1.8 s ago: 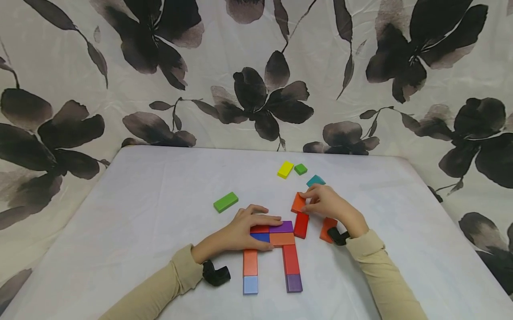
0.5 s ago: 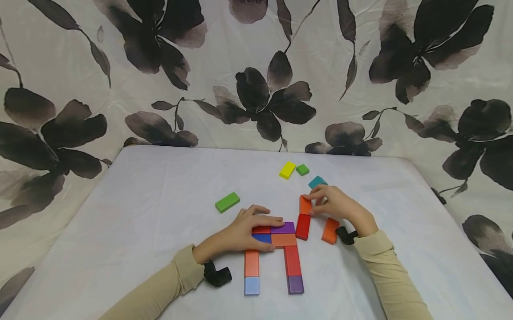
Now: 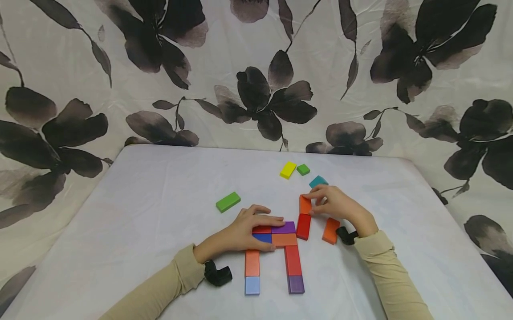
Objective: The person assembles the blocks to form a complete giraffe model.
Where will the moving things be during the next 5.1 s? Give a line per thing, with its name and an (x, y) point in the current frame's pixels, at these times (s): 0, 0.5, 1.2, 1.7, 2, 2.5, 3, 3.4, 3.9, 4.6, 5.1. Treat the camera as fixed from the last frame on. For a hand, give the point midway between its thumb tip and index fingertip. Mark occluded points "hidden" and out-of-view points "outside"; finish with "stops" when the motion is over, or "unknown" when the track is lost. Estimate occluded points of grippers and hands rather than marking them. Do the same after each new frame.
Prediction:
orange block: (331, 231) (331, 231) (331, 231) (331, 231) (331, 231) (332, 231) (330, 228) (327, 200) (309, 178) (301, 184) (301, 184)
right hand: (298, 203) (298, 203) (300, 200) (316, 191) (322, 207) (321, 233) (320, 229) (317, 201) (300, 178) (291, 184) (292, 182)

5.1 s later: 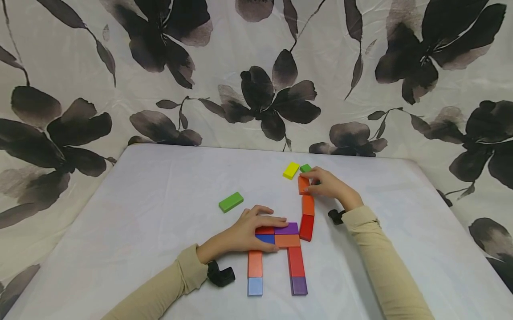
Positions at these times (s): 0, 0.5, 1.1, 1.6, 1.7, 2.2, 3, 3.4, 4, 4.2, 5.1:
right hand: (295, 182) (297, 182) (298, 183) (298, 184) (298, 183) (297, 183) (298, 183) (301, 176) (291, 164) (287, 165) (292, 168)

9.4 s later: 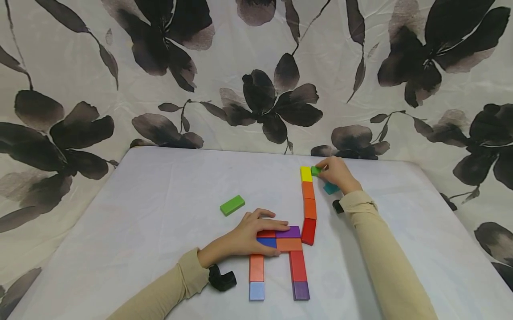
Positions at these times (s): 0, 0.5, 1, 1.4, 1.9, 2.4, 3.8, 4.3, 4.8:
small green square block: (316, 171) (311, 165) (305, 162) stops
right hand: (310, 169) (306, 163) (300, 160) (297, 161) (289, 164) (290, 165) (296, 161) stops

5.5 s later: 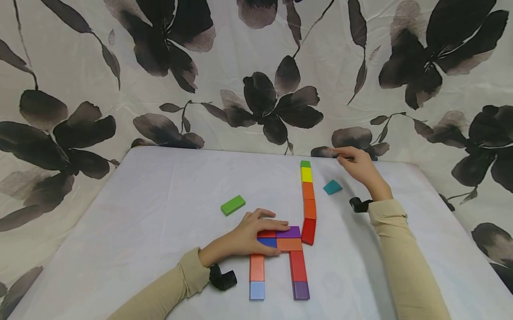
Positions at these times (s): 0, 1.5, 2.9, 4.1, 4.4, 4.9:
teal triangular block: (333, 187) (331, 186) (324, 171) (319, 166) stops
right hand: (327, 155) (319, 183) (320, 170) (315, 166) (315, 166) (316, 158)

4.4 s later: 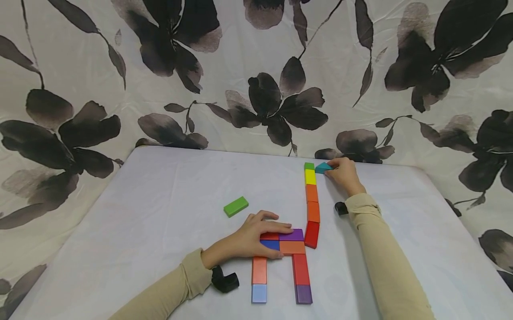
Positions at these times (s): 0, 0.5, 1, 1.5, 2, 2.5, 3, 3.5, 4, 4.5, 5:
long green rectangular block: (236, 206) (236, 206) (236, 206) (236, 206) (236, 206) (236, 206) (236, 206) (236, 206) (236, 207) (235, 209) (228, 225)
left hand: (280, 241) (281, 241) (281, 241) (281, 240) (281, 240) (281, 240) (281, 240) (280, 239) (251, 217) (226, 213) (218, 231)
right hand: (319, 168) (320, 160) (320, 162) (302, 218) (299, 234) (298, 233) (297, 234) (291, 239) (289, 246) unknown

